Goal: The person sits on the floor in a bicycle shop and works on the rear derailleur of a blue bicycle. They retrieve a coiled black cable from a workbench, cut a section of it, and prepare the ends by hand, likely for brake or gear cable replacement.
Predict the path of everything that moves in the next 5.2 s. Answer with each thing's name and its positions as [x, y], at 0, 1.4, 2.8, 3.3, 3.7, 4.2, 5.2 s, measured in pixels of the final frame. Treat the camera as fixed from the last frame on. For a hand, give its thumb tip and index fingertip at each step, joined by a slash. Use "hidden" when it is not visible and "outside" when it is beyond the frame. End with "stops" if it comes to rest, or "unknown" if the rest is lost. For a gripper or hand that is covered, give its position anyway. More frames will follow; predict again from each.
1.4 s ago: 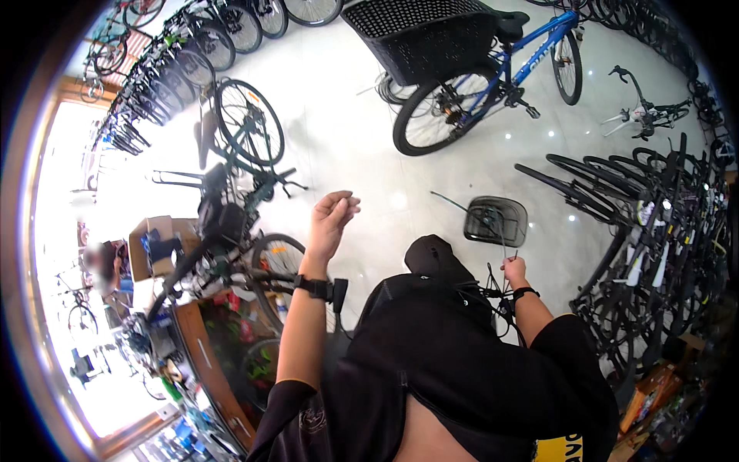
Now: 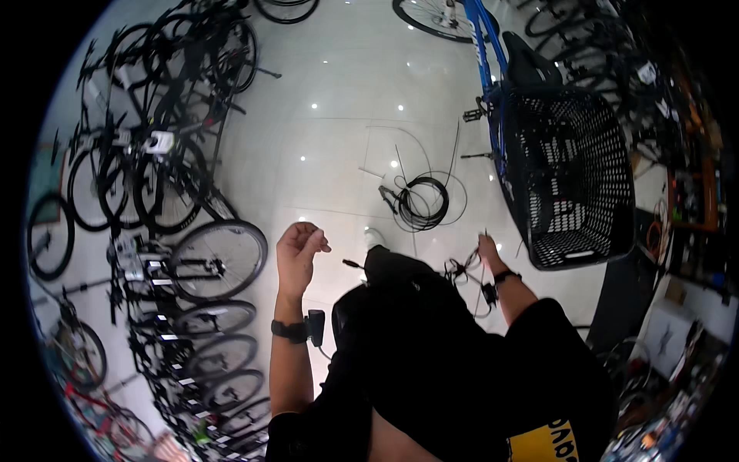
black cable housing piece: [485, 234] [407, 106] [412, 153] [430, 147] [417, 144] [415, 110] [432, 97]
thin silver inner cable: hidden hidden [438, 97] [416, 98] [429, 92] [419, 66] [425, 60]
left hand: [322, 233]/[319, 232] [395, 75]/[394, 77] [437, 111]/[435, 111] [404, 60]/[406, 61] [432, 95]/[437, 101] [446, 67]/[446, 72] [425, 64]/[427, 62]
right hand: [478, 230]/[475, 238] [393, 80]/[396, 78] [408, 149]/[414, 153] [431, 138]/[431, 144] [415, 99]/[416, 100] [413, 91]/[422, 72] [429, 83]/[431, 81]

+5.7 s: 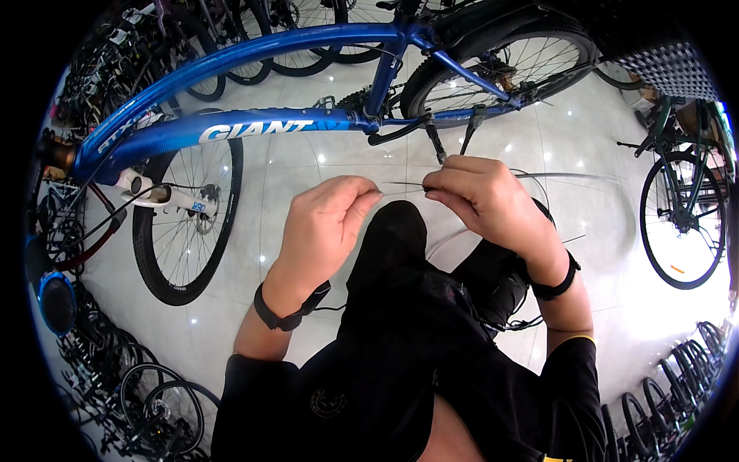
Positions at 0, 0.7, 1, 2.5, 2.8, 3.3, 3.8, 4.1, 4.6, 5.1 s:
black cable housing piece: [529, 176] [512, 215] [517, 223] [490, 218] [492, 218] [511, 217] [526, 216] [517, 221] [501, 219] [499, 218]
thin silver inner cable: [364, 192] [384, 219] [384, 221] [399, 226] [400, 227] [395, 232] [390, 222] stops
left hand: [374, 195]/[370, 191] [395, 222]/[391, 219] [408, 227]/[403, 223] [419, 229]/[424, 223] [417, 230]/[422, 225] [414, 234]/[413, 227] [385, 223]/[386, 225] [399, 227]/[402, 219] [408, 228]/[404, 217] [412, 232]/[415, 201]
right hand: [437, 194]/[435, 184] [424, 226]/[427, 220] [417, 230]/[419, 220] [433, 227]/[435, 213] [431, 227]/[436, 212] [433, 236]/[428, 222] [456, 220]/[453, 213] [435, 230]/[442, 219] [431, 225]/[424, 218] [428, 231]/[420, 222]

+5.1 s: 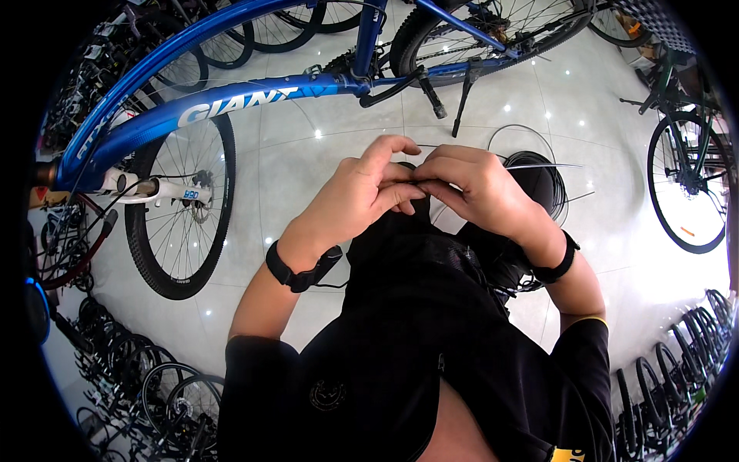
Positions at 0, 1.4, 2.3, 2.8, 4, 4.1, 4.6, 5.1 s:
black cable housing piece: [508, 167] [539, 163] [542, 148] [532, 153] [520, 169] [524, 169] [514, 168] [511, 173]
thin silver inner cable: [387, 182] [396, 181] [399, 158] [400, 171] [393, 179] [395, 181] [384, 177] [376, 174]
left hand: [413, 189]/[413, 154] [392, 187]/[397, 188] [396, 162]/[399, 157] [418, 166]/[424, 166] [417, 171]/[418, 176] [416, 173]/[418, 176] [396, 169]/[396, 173] [398, 166]/[400, 169]
right hand: [430, 186]/[420, 176] [456, 171]/[458, 163] [468, 153]/[472, 145] [458, 163]/[457, 157] [441, 177]/[443, 170] [438, 180]/[440, 172] [432, 180]/[436, 172] [420, 179]/[426, 172]

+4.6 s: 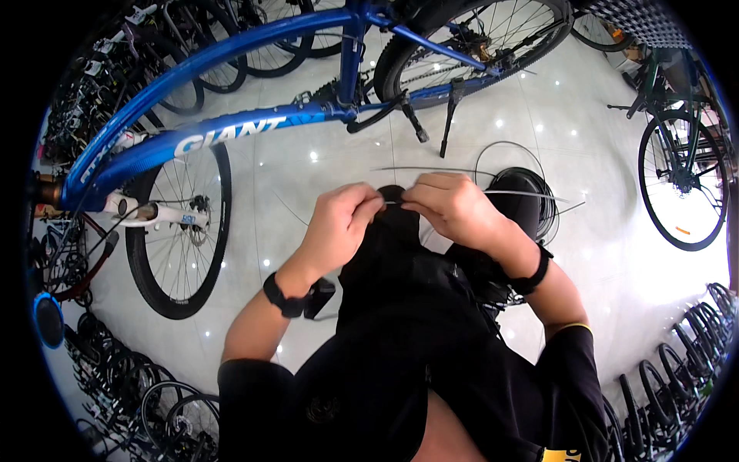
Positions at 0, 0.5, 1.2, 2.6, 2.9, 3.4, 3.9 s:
black cable housing piece: [491, 192] [489, 197] [420, 195] [386, 190] [460, 170] [471, 211] [448, 216]
left hand: [378, 200]/[378, 203] [380, 197]/[382, 199] [290, 236]/[291, 235] [338, 233]/[335, 233] [359, 209]/[356, 213] [467, 211]/[467, 207] [450, 217]/[448, 219]
right hand: [412, 208]/[415, 200] [400, 207]/[407, 201] [535, 177]/[537, 171] [473, 153]/[479, 153] [553, 142]/[545, 149] [541, 206]/[531, 209] [518, 275]/[518, 272]

